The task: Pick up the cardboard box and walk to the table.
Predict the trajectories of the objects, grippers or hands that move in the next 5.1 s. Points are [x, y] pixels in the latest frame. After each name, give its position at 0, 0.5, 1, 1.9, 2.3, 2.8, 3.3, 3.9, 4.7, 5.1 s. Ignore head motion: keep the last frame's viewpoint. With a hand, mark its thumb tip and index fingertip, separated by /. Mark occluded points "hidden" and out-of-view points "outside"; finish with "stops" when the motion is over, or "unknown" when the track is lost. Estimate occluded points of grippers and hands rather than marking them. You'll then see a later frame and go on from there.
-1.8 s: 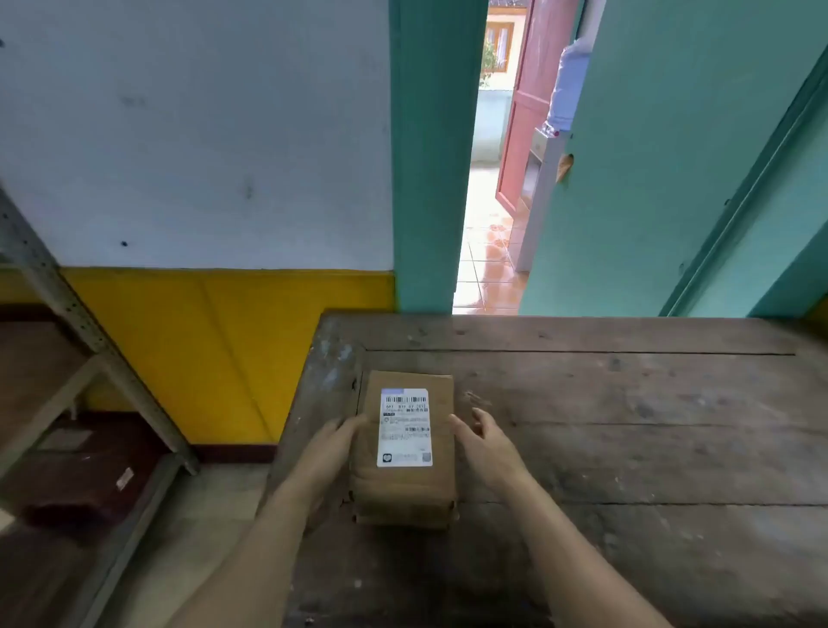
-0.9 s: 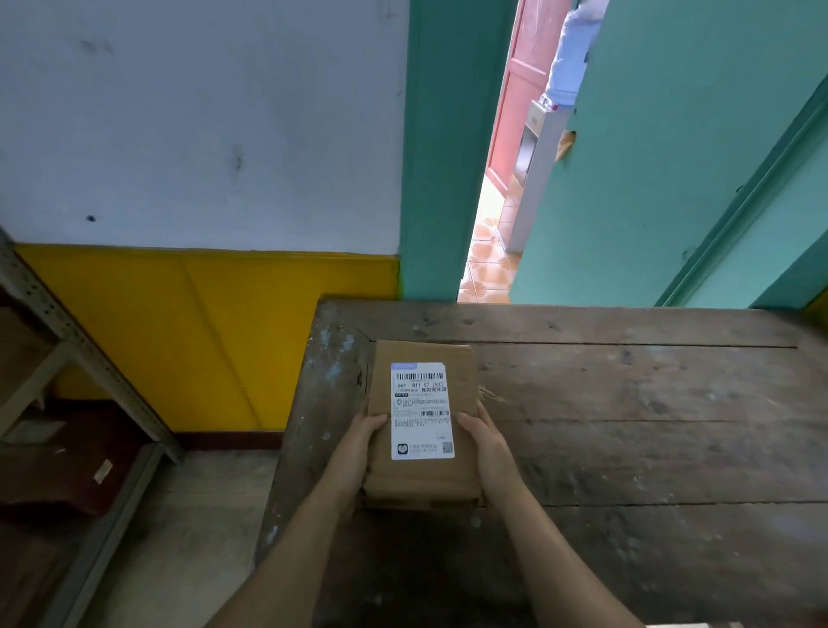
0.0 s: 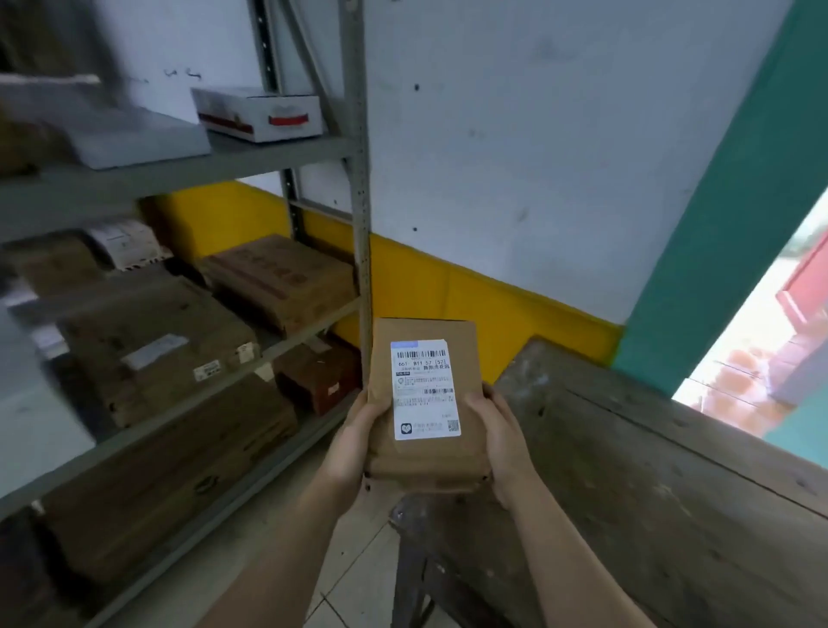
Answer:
brown cardboard box with white shipping label: [426, 403] [139, 521] outside hidden hidden hidden hidden hidden hidden hidden
left hand: [389, 393]/[393, 381] [56, 550]/[79, 503] outside unknown
right hand: [466, 394]/[465, 379] [192, 479]/[206, 448] outside unknown

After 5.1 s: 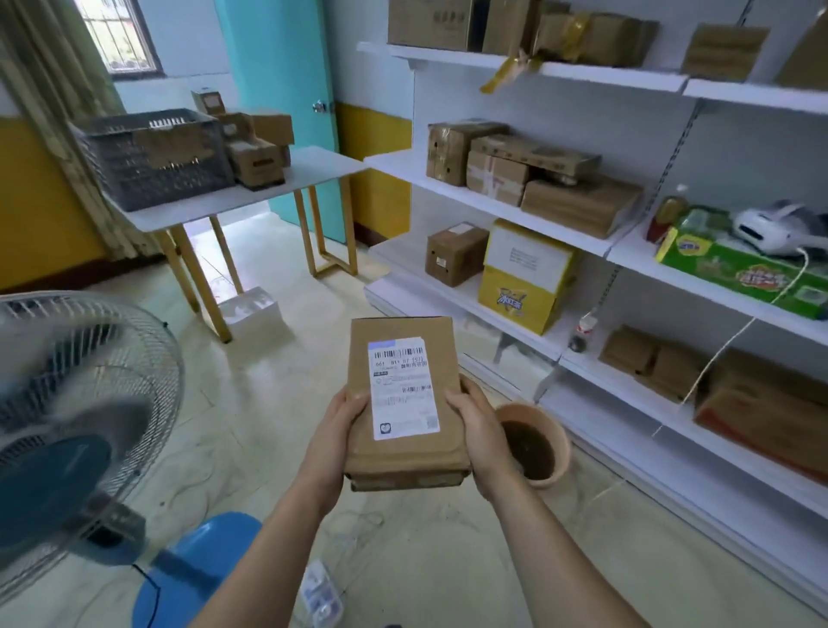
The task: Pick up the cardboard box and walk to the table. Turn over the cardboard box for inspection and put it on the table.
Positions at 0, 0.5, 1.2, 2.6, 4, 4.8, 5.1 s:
brown cardboard box with white shipping label: [405, 400] [412, 300] [375, 226] [294, 148] [247, 104] stops
left hand: [364, 392]/[373, 389] [385, 294]/[388, 297] [352, 223]/[356, 225] [280, 147]/[278, 151] [246, 106]/[228, 103] [242, 106]/[227, 104] [237, 102]/[231, 104]
right hand: [446, 392]/[438, 375] [441, 291]/[432, 282] [395, 214]/[387, 211] [307, 138]/[302, 141] [259, 105]/[256, 105] stops

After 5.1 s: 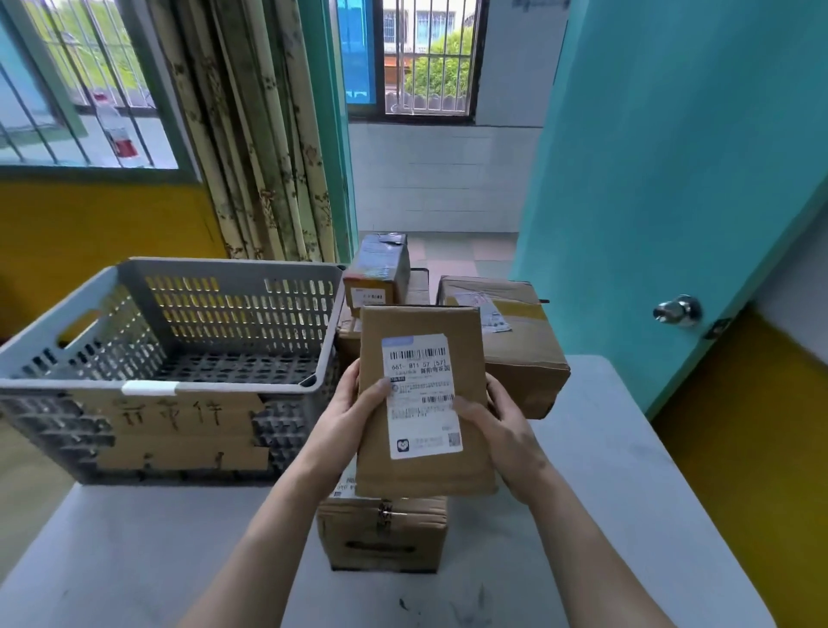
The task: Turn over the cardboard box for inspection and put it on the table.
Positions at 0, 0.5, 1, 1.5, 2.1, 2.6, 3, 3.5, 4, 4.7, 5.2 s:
brown cardboard box with white shipping label: [423, 400] [418, 413] [400, 421] [409, 428] [444, 407] [427, 388] [426, 383] [446, 390] [452, 394] [448, 357] [429, 331]
left hand: [391, 379]/[385, 355] [382, 357]/[376, 346] [371, 352]/[366, 333] [379, 347]/[383, 338] [412, 328]/[412, 326] [396, 310]/[406, 318] [423, 320]/[395, 304] [432, 329]/[409, 308] [431, 331]/[415, 312] [428, 341]/[402, 305] [403, 330]/[387, 300]
right hand: [452, 399]/[462, 369] [450, 375]/[455, 356] [444, 349]/[452, 353] [463, 340]/[466, 349] [495, 336]/[486, 335] [486, 334]/[486, 315] [473, 329]/[491, 313] [488, 319]/[484, 330] [485, 321]/[463, 332] [473, 344]/[457, 345] [452, 363]/[441, 345]

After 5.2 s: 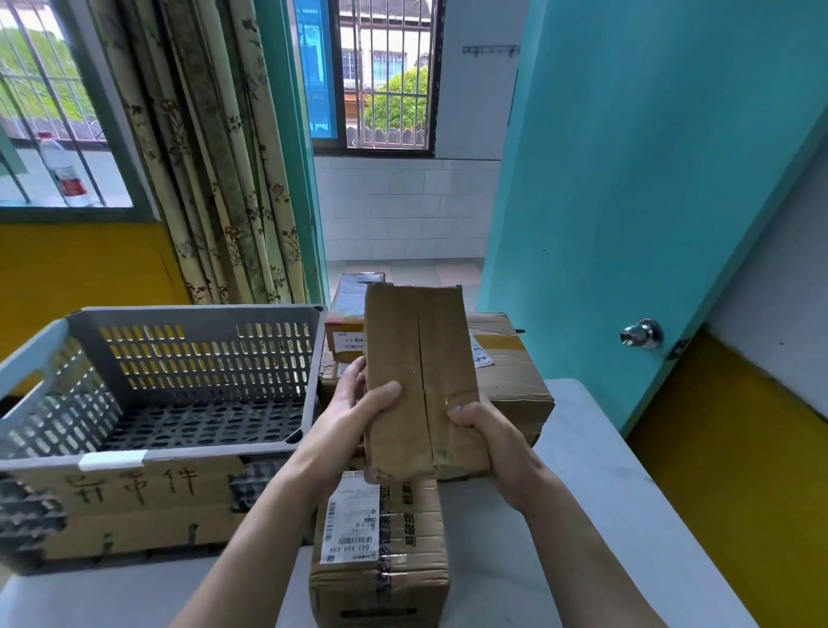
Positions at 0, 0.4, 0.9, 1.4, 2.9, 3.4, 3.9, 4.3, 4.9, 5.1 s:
brown cardboard box with white shipping label: [422, 382] [418, 361] [406, 356] [414, 349] [418, 383] [420, 389] [421, 404] [419, 425] [419, 419] [413, 409]
left hand: [398, 385]/[376, 350] [395, 408]/[388, 363] [388, 401]/[381, 374] [418, 383]/[364, 342] [387, 374]/[366, 352] [397, 362]/[374, 341] [388, 340]/[373, 332] [395, 334]/[374, 335] [399, 354]/[359, 331] [391, 351]/[361, 340]
right hand: [449, 416]/[434, 394] [451, 410]/[445, 366] [456, 373]/[449, 363] [452, 383]/[476, 352] [457, 371]/[455, 351] [464, 349]/[457, 338] [461, 349]/[457, 341] [463, 343]/[461, 332] [460, 354]/[465, 337] [479, 341]/[471, 335]

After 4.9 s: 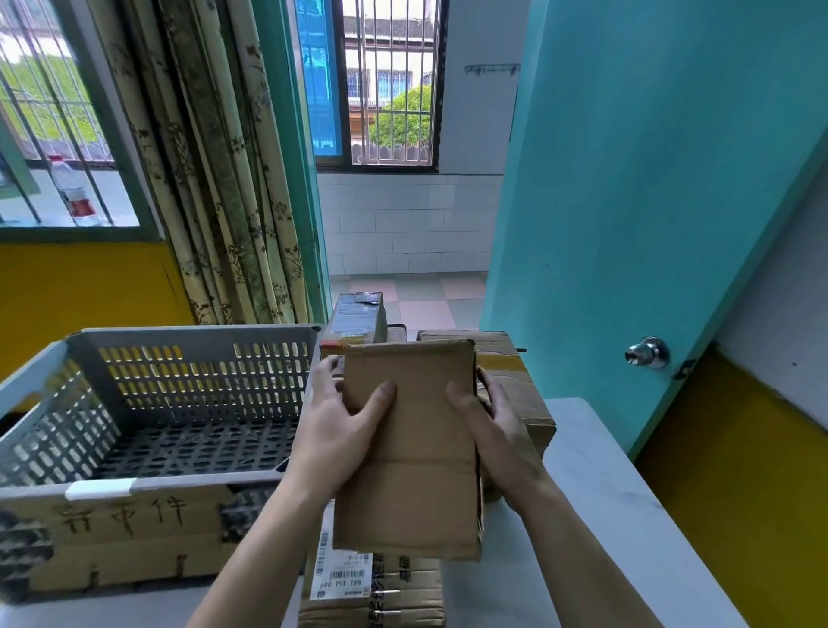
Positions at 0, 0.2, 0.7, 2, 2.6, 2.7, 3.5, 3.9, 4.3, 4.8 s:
brown cardboard box with white shipping label: [410, 448] [404, 437] [415, 451] [401, 407] [401, 383] [403, 382] [396, 341] [402, 337] [400, 349] [403, 354]
left hand: [390, 379]/[351, 355] [381, 376]/[351, 365] [404, 374]/[371, 347] [369, 397]/[356, 351] [362, 404]/[363, 371] [364, 405]/[366, 373] [391, 386]/[347, 347] [409, 375]/[348, 335] [370, 377]/[347, 353] [380, 386]/[366, 354]
right hand: [451, 381]/[459, 360] [472, 366]/[465, 358] [454, 374]/[456, 373] [425, 397]/[418, 388] [430, 402]/[418, 394] [429, 411]/[421, 409] [416, 407]/[447, 351] [444, 394]/[457, 354] [458, 389]/[467, 360] [443, 395]/[450, 383]

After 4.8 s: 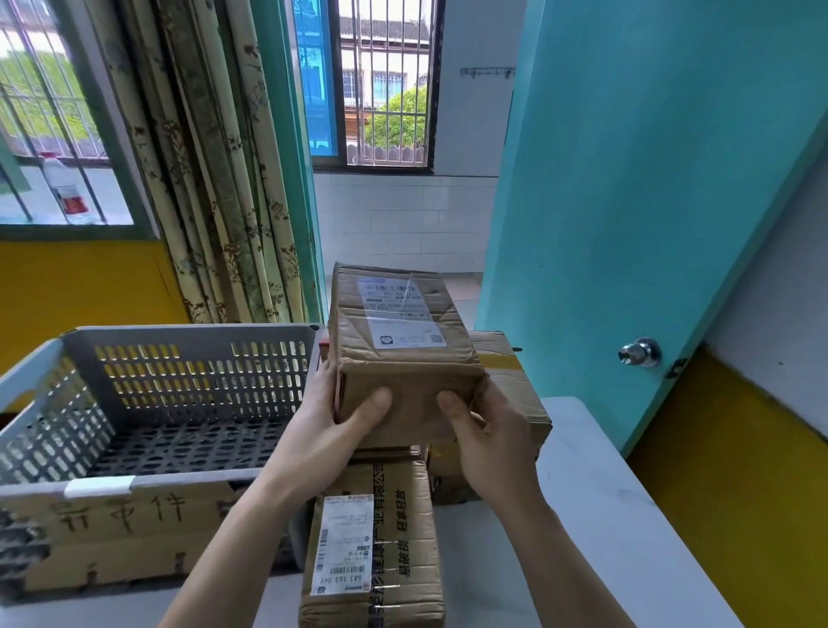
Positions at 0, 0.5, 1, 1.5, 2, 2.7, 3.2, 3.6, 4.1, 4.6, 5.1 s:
brown cardboard box with white shipping label: [404, 352] [406, 363] [409, 356] [418, 343] [402, 375] [396, 339] [412, 357] [401, 348] [397, 348] [382, 348] [334, 352]
left hand: [382, 383]/[367, 352] [383, 387]/[374, 369] [389, 397]/[377, 365] [383, 400]/[376, 366] [357, 375]/[354, 340] [354, 357]/[329, 312] [373, 386]/[348, 333] [370, 385]/[347, 336] [366, 393]/[349, 348] [350, 395]/[335, 354] [271, 369]/[282, 353]
right hand: [443, 392]/[449, 380] [440, 386]/[453, 356] [443, 380]/[455, 345] [444, 378]/[474, 331] [433, 393]/[459, 337] [418, 432]/[454, 343] [445, 381]/[466, 343] [435, 388]/[462, 328] [430, 390]/[462, 326] [402, 405]/[448, 327] [378, 426]/[401, 348]

